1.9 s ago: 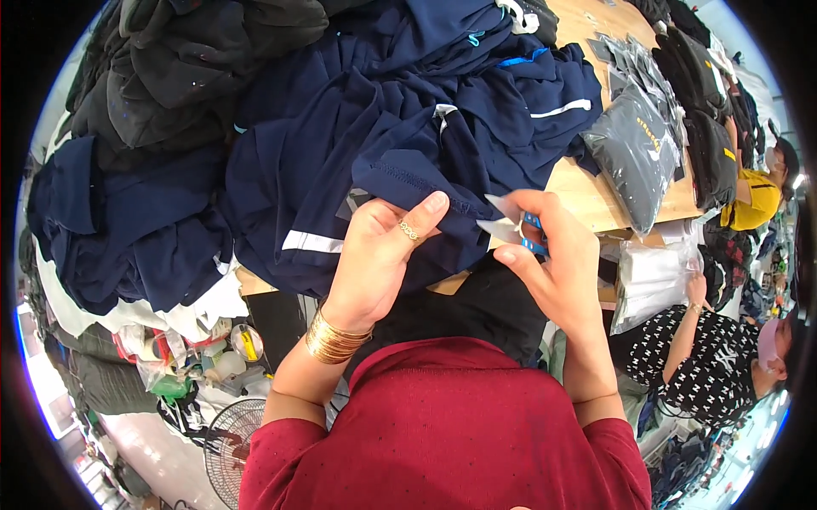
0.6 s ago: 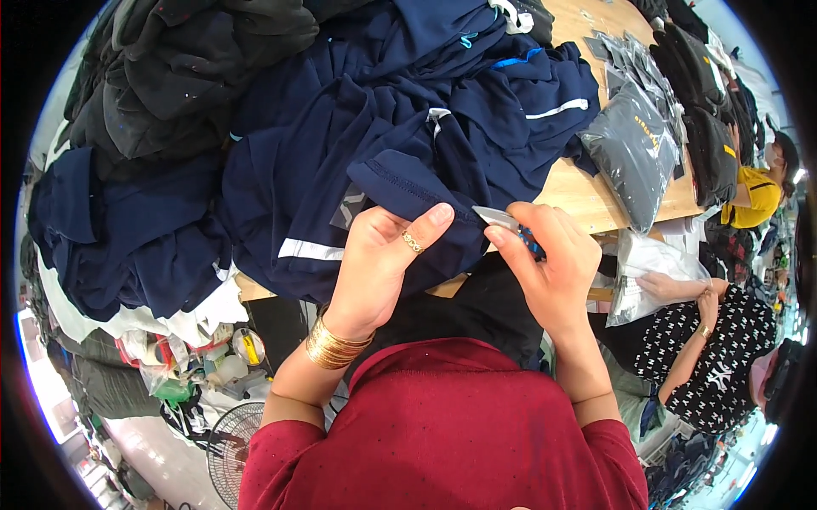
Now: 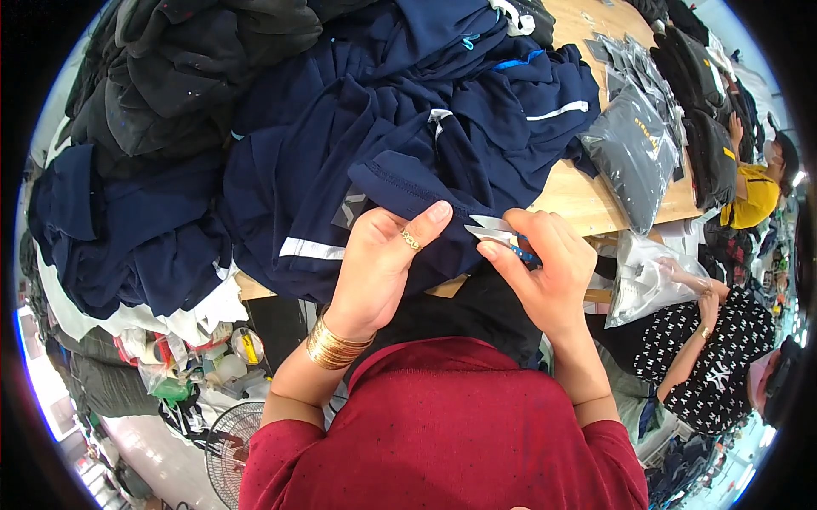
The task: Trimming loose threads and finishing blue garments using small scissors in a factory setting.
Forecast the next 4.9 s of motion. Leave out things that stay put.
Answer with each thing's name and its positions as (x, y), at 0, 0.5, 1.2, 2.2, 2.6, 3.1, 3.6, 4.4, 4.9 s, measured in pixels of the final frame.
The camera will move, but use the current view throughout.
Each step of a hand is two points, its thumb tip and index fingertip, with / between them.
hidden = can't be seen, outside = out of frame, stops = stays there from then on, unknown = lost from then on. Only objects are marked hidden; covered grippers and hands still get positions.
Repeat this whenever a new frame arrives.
blue-handled thread snips: (504, 238) (507, 239) (531, 226) (544, 226) (509, 235) (521, 223) (570, 237) (522, 274) (549, 231)
left hand: (435, 207)/(451, 200) (434, 207)/(448, 202) (441, 209)/(449, 210) (446, 216)/(451, 215) (444, 219)/(450, 216) (443, 222)/(450, 214) (442, 229)/(449, 225) (443, 225)/(452, 223) unknown
right hand: (481, 247)/(508, 222) (482, 247)/(509, 222) (489, 241)/(520, 207) (505, 226)/(519, 203) (478, 246)/(507, 222) (492, 229)/(516, 216) (525, 215)/(529, 216) (480, 243)/(479, 225) (510, 223)/(514, 216)

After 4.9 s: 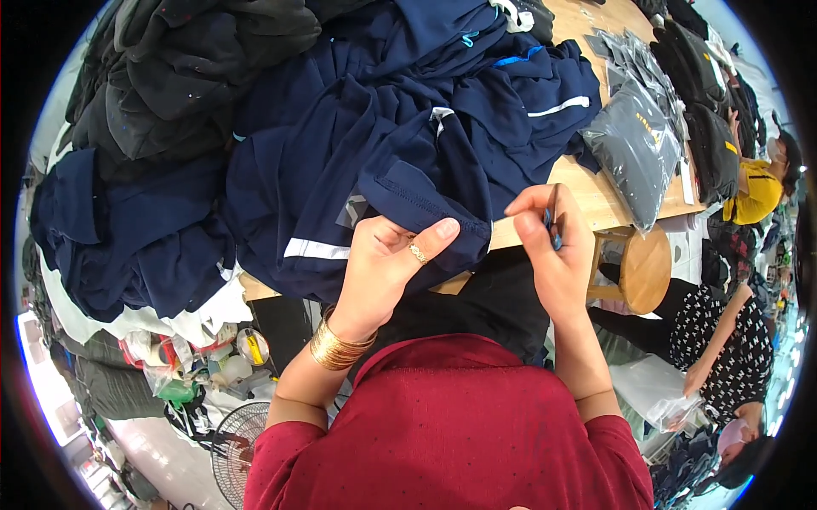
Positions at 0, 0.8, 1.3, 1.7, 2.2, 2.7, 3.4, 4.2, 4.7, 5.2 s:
blue-handled thread snips: (553, 227) (512, 241) (512, 246) (505, 244) (503, 215) (540, 198) (542, 195) (552, 196) (519, 264) (503, 255)
navy garment with white stripes: (403, 190) (402, 193) (403, 191) (403, 193) (414, 179) (417, 212) (414, 211) (421, 181) (408, 183) (404, 182)
right hand: (513, 219)/(517, 212) (487, 248)/(507, 226) (491, 250)/(513, 231) (482, 253)/(505, 230) (471, 222)/(471, 211) (501, 197)/(501, 211) (503, 193)/(502, 208) (517, 194)/(519, 184) (480, 286)/(504, 244) (480, 271)/(500, 227)

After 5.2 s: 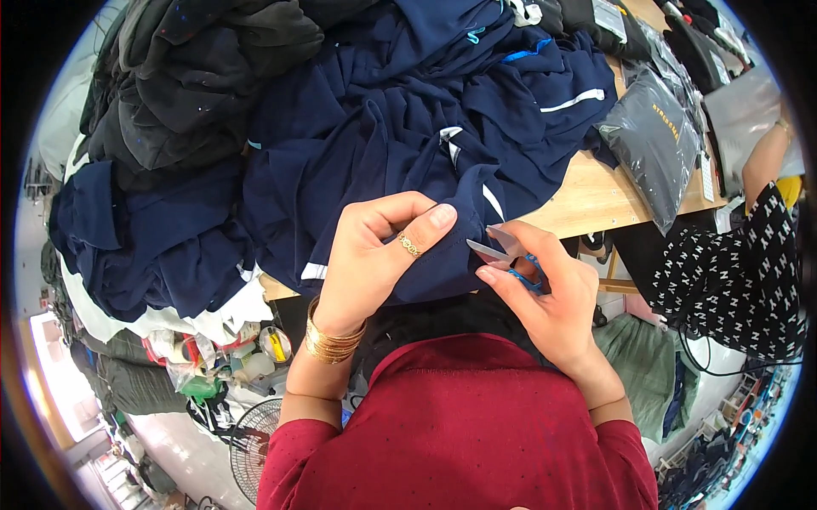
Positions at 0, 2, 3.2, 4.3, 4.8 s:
blue-handled thread snips: (509, 258) (507, 255) (512, 254) (516, 251) (523, 247)
left hand: (448, 212)/(451, 230) (456, 215)/(461, 228) (467, 214)/(467, 218) (459, 218)/(462, 220) (458, 222)/(464, 221)
right hand: (487, 274)/(506, 229) (489, 263)/(505, 238) (487, 265)/(508, 235) (486, 255)/(513, 240) (488, 251)/(523, 240)

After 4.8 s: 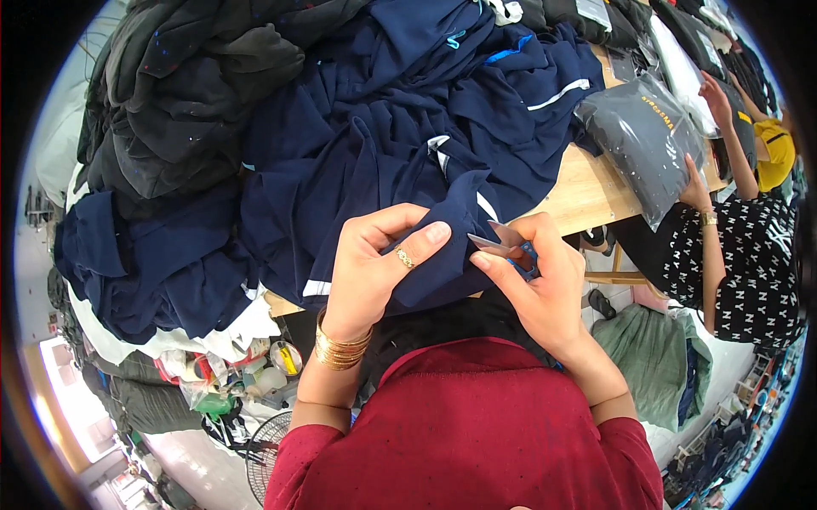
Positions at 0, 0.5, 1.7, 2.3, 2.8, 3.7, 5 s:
blue-handled thread snips: (511, 249) (512, 244) (510, 247) (517, 242) (538, 253) (526, 262) (514, 273)
left hand: (442, 229)/(449, 227) (445, 225)/(452, 224) (444, 224)/(450, 225) (448, 227)/(454, 228) (454, 231)/(457, 232) (439, 238)/(445, 235) (450, 245)/(449, 245)
right hand: (476, 255)/(510, 241) (479, 250)/(509, 237) (474, 255)/(505, 240) (480, 257)/(506, 243) (492, 230)/(499, 220) (472, 250)/(484, 239) (470, 259)/(484, 245)

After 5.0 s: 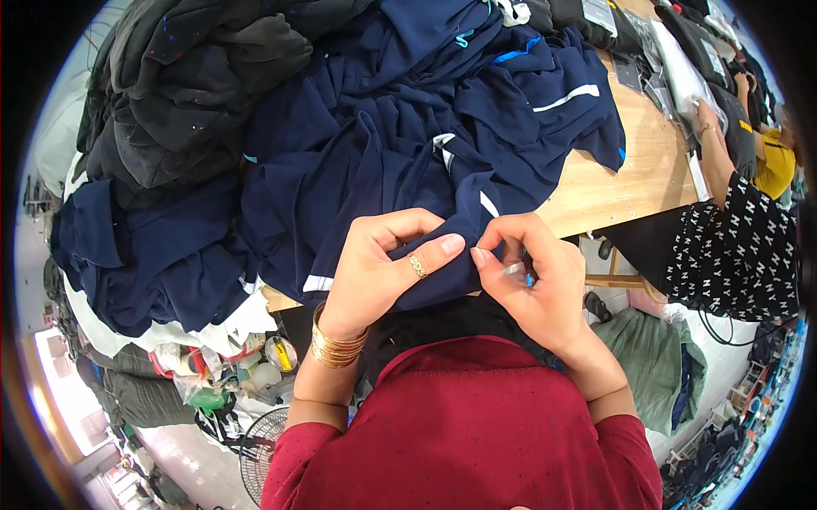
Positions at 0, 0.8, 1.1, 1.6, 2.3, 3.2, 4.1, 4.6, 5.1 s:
blue-handled thread snips: (521, 272) (546, 245) (503, 317) (520, 281) (525, 268) (542, 239) (501, 263) (530, 234) (590, 216)
navy garment with white stripes: (405, 198) (400, 205) (388, 213) (388, 216) stops
left hand: (458, 243)/(456, 243) (445, 316)/(460, 299) (418, 249)/(442, 244) (451, 269)/(455, 258) (453, 263)/(449, 267) (450, 266)/(448, 259) (448, 268)/(451, 256) stops
right hand: (477, 256)/(492, 243) (492, 236)/(498, 221) (476, 284)/(473, 267) (476, 263)/(475, 243) (474, 256)/(476, 240) (493, 246)/(501, 220) (489, 279)/(500, 246) (499, 252)/(506, 221) (539, 198)/(537, 189)

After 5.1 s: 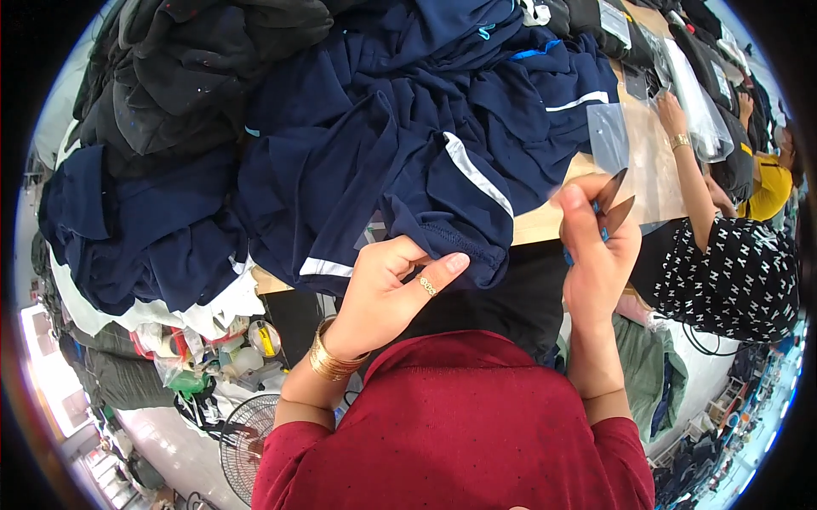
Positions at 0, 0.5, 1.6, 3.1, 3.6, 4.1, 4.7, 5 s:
blue-handled thread snips: (608, 217) (541, 270) (541, 258) (505, 259) (537, 231) (534, 307) (556, 308) (526, 299)
right hand: (560, 194)/(558, 185) (490, 254)/(493, 241) (493, 245)/(497, 239) (483, 270)/(506, 246) (510, 246)/(526, 214) (510, 267)/(492, 245) (529, 281)/(514, 244) (517, 262)/(484, 234)

